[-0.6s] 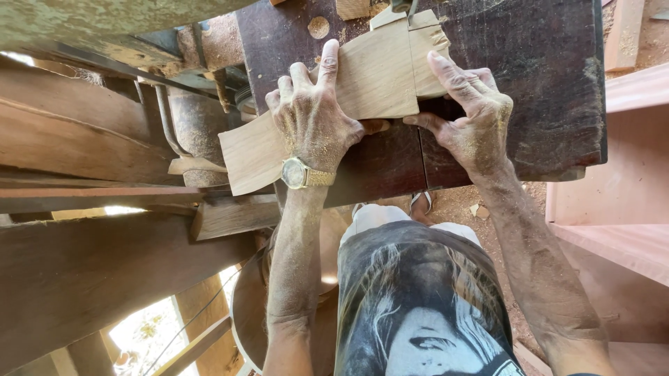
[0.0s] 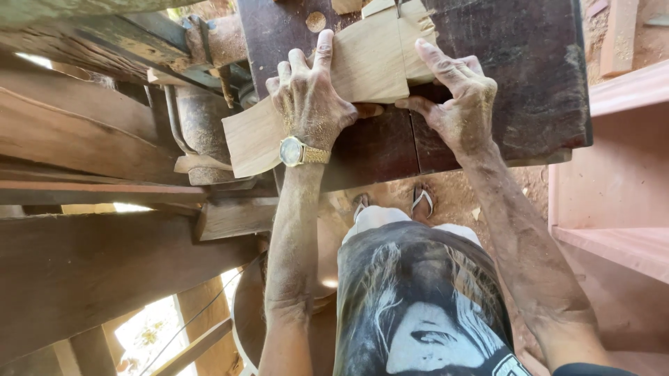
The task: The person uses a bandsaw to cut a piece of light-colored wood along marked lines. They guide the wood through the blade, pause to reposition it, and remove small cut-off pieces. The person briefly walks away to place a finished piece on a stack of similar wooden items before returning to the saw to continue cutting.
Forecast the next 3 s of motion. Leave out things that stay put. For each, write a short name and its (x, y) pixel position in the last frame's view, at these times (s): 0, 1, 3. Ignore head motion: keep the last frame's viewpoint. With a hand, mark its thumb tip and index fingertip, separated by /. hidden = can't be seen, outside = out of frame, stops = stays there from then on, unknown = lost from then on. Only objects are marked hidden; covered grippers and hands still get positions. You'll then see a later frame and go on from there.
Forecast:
curved light-colored wooden board: (343, 79) (331, 159) outside
left hand: (375, 106)/(322, 29) (356, 185)/(325, 111) outside
right hand: (398, 104)/(421, 43) outside outside

